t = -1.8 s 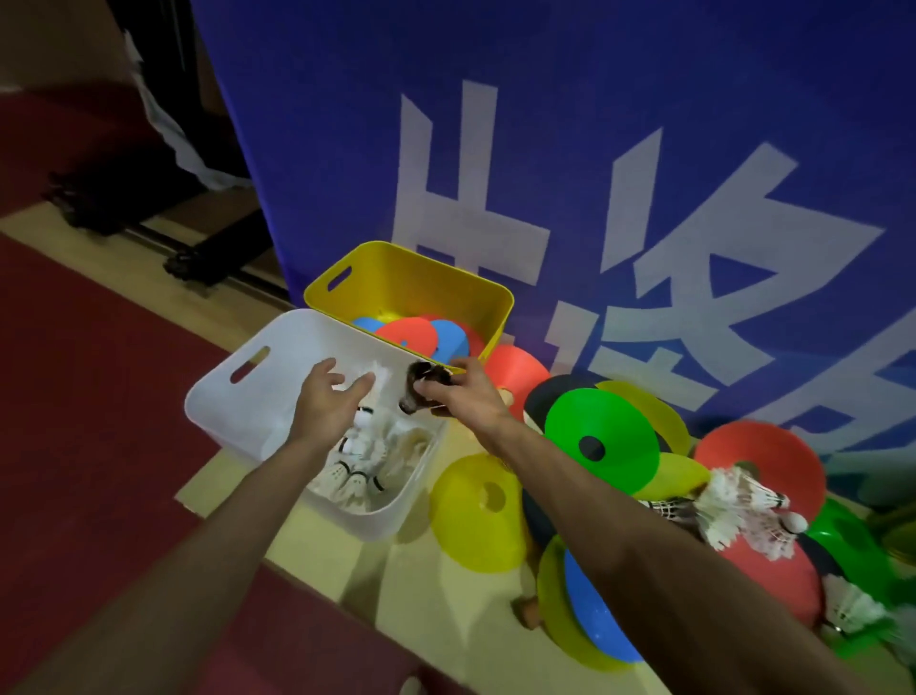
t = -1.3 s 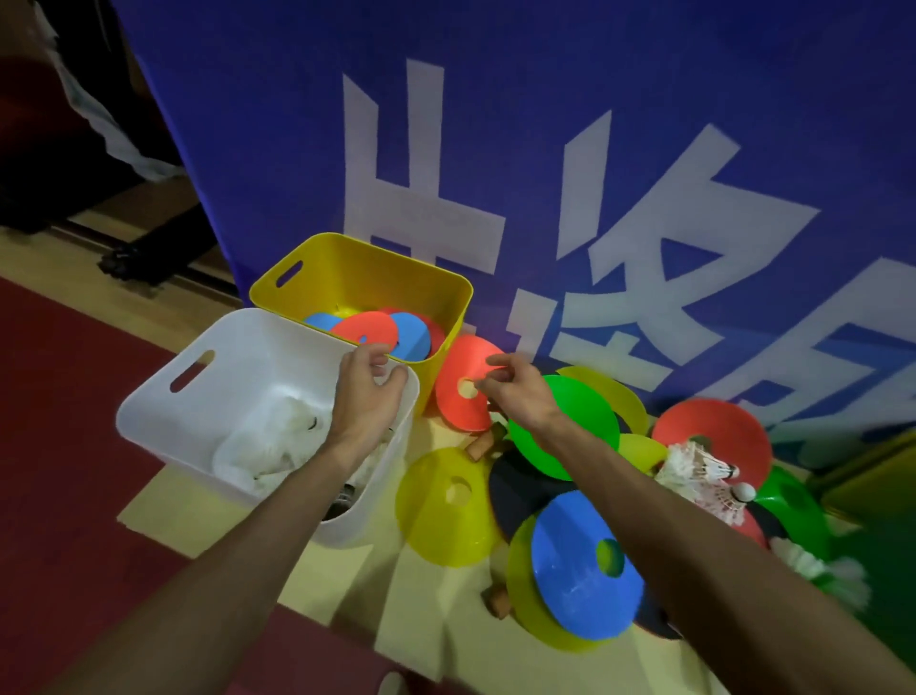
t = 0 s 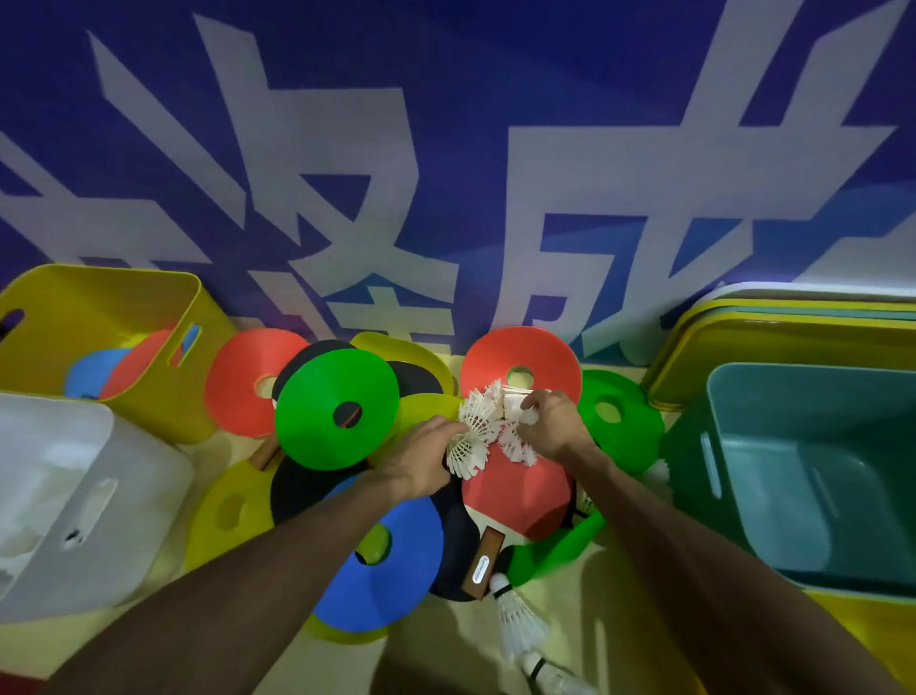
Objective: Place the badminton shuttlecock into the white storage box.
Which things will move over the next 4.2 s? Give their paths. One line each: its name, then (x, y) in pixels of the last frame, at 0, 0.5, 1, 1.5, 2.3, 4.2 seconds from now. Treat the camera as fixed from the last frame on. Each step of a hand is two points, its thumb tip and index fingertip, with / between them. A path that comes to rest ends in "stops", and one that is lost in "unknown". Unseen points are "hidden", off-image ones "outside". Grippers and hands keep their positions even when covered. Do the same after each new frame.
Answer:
white shuttlecock: (468, 450) (478, 437) (443, 395) (103, 356) outside hidden
white shuttlecock: (520, 436) (534, 409) (497, 352) (238, 351) hidden hidden
black shuttlecock: (410, 461) (410, 461) (410, 461) (410, 461) hidden (440, 458)
left hand: (441, 469)/(468, 421) (461, 462)/(488, 415) (450, 419)/(435, 372) (127, 359)/(89, 343) outside (439, 465)/(432, 434)
right hand: (524, 427)/(525, 405) (540, 385)/(546, 382) (510, 335)/(523, 333) (253, 345)/(263, 325) (45, 439)/(60, 414) (464, 428)/(483, 392)

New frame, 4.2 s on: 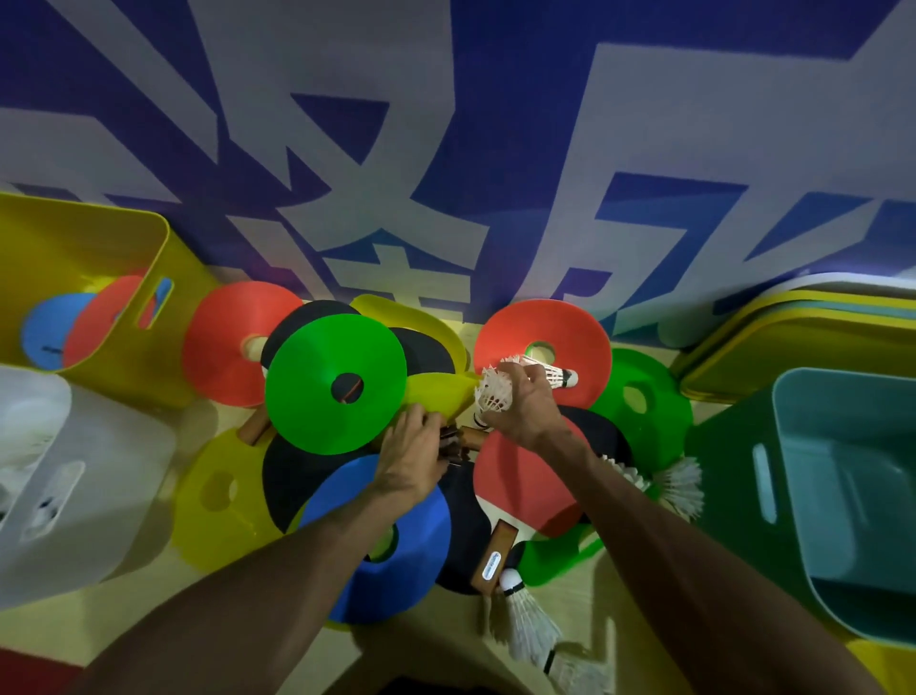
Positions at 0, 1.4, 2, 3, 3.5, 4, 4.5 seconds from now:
black shuttlecock: (449, 441) outside outside stops
white shuttlecock: (492, 393) outside hidden hidden hidden hidden hidden
white shuttlecock: (527, 619) (527, 619) (527, 619) (527, 619) (527, 619) (545, 629) (540, 617)
white shuttlecock: (624, 477) (624, 477) (624, 477) (624, 477) (610, 478) (618, 464) (595, 457)
left hand: (449, 451)/(442, 416) outside outside (515, 531)/(521, 510) (531, 585)/(520, 556) (540, 598)/(521, 548) (546, 607)/(521, 568)
right hand: (479, 414)/(500, 373) outside (87, 386)/(112, 330) (599, 478)/(607, 449) (591, 476)/(634, 462) (611, 477)/(642, 443) (577, 459)/(626, 414)

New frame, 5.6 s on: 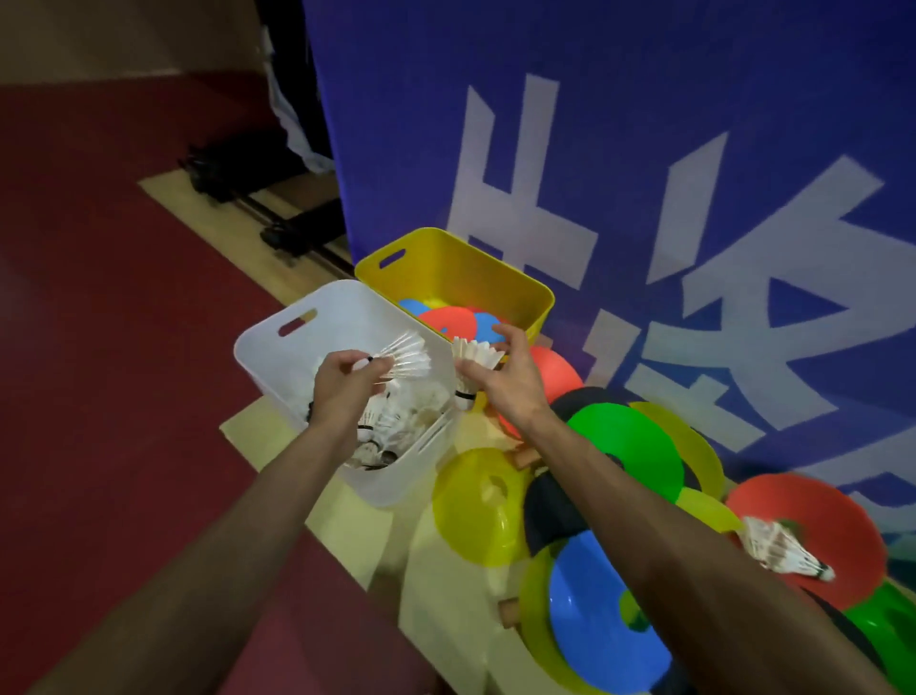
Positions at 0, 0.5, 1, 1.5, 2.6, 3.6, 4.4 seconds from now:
white shuttlecock: (399, 358) (353, 366) (349, 374) hidden hidden hidden hidden
white shuttlecock: (472, 364) (416, 367) (394, 392) hidden hidden hidden hidden
white shuttlecock: outside outside outside outside outside (892, 649) (369, 370)
white shuttlecock: outside outside outside outside outside hidden (432, 366)
left hand: (390, 359)/(371, 358) (357, 375)/(349, 378) (357, 380)/(337, 362) (553, 428)/(562, 407) outside (901, 669)/(840, 595) (393, 370)/(360, 352)
right hand: (463, 363)/(494, 331) (396, 370)/(433, 331) (398, 389)/(430, 344) (643, 442)/(636, 428) outside outside (426, 362)/(440, 377)

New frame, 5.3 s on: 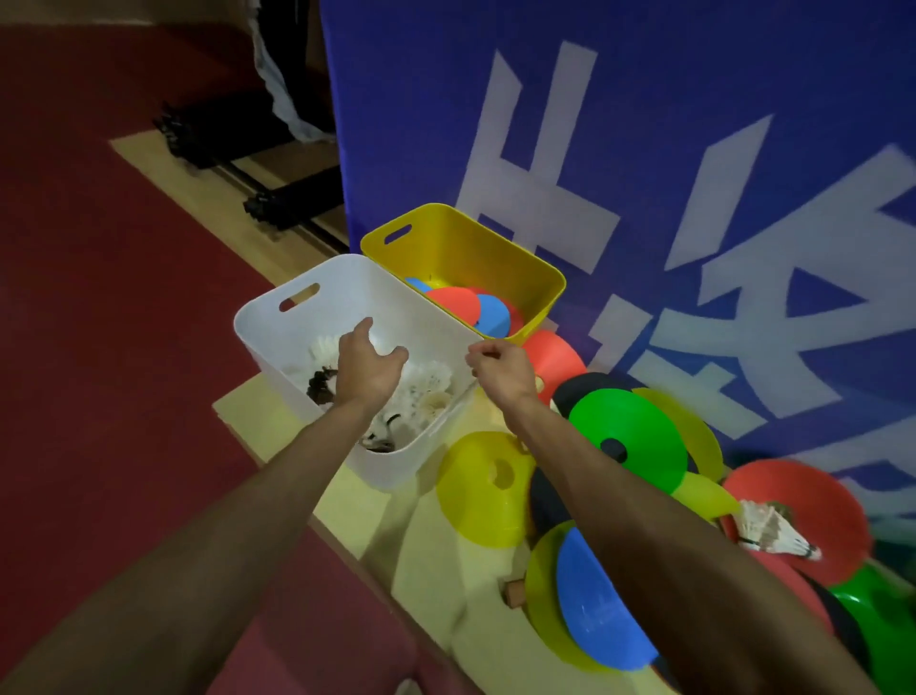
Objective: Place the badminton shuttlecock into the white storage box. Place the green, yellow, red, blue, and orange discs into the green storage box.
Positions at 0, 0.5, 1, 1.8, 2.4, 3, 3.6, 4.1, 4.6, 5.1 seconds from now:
white shuttlecock: (754, 524) (754, 524) (754, 524) (767, 527) (810, 465) (580, 328) (387, 350) hidden hidden hidden
white shuttlecock: (790, 540) (790, 540) (790, 540) (784, 549) (838, 495) (648, 372) (425, 355) hidden hidden hidden
left hand: (403, 343)/(370, 316) (673, 442)/(691, 426) (774, 546)/(768, 534) (776, 532)/(764, 533) (825, 486)/(800, 469) (602, 339)/(579, 326) (391, 345)/(362, 334) (450, 341)/(451, 326) (714, 475)/(728, 463) (778, 627)/(777, 616)
right hand: (469, 357)/(464, 351) (759, 475)/(750, 468) (852, 563)/(844, 552) (785, 557)/(790, 539) (824, 511)/(826, 488) (639, 385)/(639, 376) (433, 359)/(449, 348) (539, 391)/(534, 385) (818, 522)/(806, 508) (892, 674)/(884, 685)

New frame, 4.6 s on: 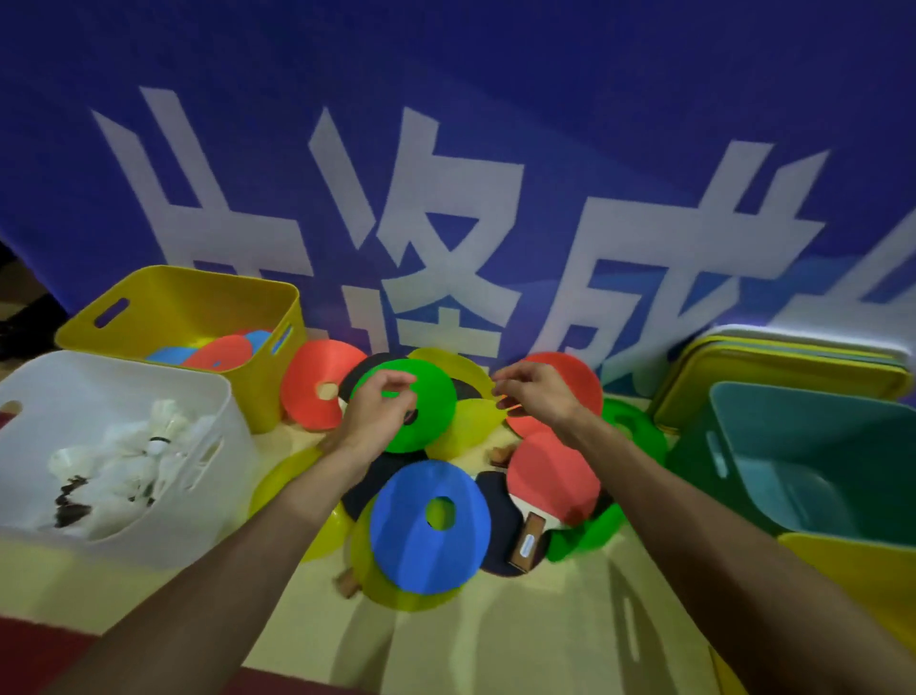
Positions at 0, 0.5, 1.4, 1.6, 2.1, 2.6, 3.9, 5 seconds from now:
green disc cone: (587, 533) (587, 533) (617, 523) (620, 484) (510, 440) (494, 455) (885, 424) (812, 503)
blue disc cone: (431, 526) (431, 526) (431, 526) (431, 526) (433, 525) (442, 526) (770, 391) (737, 473)
left hand: (412, 394)/(418, 380) (519, 480)/(521, 472) (505, 461)/(511, 457) (521, 455)/(528, 450) (398, 487)/(397, 477) (412, 498)/(400, 486) (760, 374)/(763, 358) (601, 392)/(610, 391)
right hand: (500, 390)/(491, 384) (606, 467)/(605, 477) (662, 496)/(689, 479) (669, 467)/(683, 441) (562, 433)/(560, 418) (534, 451)/(532, 445) outside (708, 411)/(694, 402)

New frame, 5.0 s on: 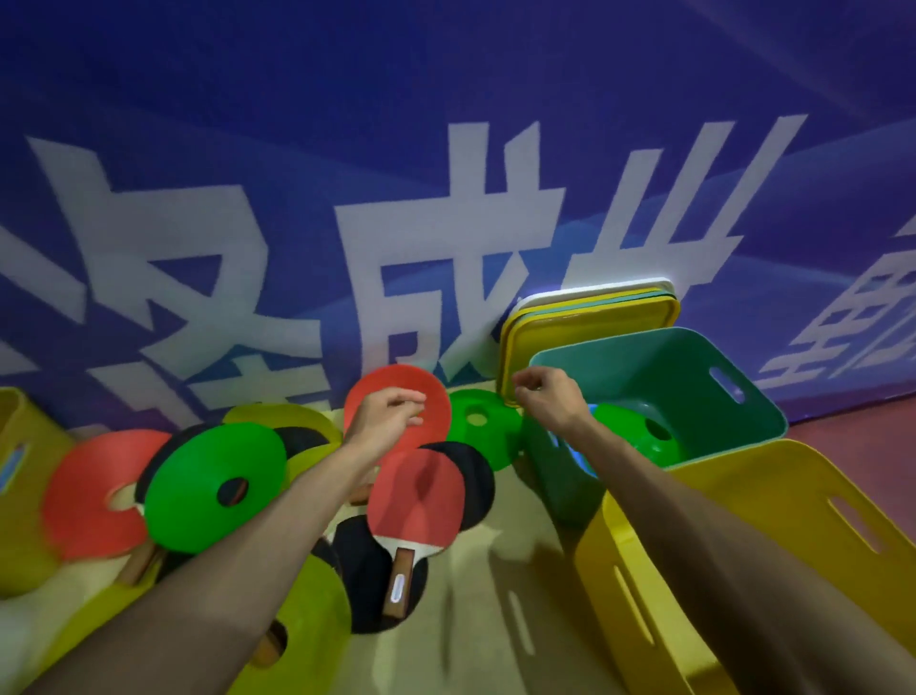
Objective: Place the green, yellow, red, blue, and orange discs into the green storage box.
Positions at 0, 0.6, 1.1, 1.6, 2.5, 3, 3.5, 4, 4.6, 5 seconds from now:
yellow disc cone: (293, 631) (293, 631) (295, 632) (307, 635) (259, 617) (349, 435) (585, 367) (595, 435) stops
green disc cone: (216, 486) (216, 486) (216, 486) (216, 486) (298, 439) (446, 351) (664, 344) (671, 404) (668, 413) (668, 413)
left hand: (416, 407)/(426, 402) (226, 556)/(242, 546) (246, 628)/(205, 610) (260, 640)/(201, 622) (204, 591)/(208, 574) (330, 427)/(331, 409) (574, 360)/(579, 351) (592, 406)/(597, 396) (373, 439)/(384, 421) (178, 513)/(189, 493)
right hand: (521, 390)/(510, 384) (323, 508)/(324, 499) (300, 547)/(307, 535) (258, 507)/(272, 506) (342, 428)/(342, 417) (493, 349)/(488, 333) (740, 351)/(733, 334) (702, 397)/(688, 378) (466, 413)/(453, 403) (268, 481)/(259, 473)

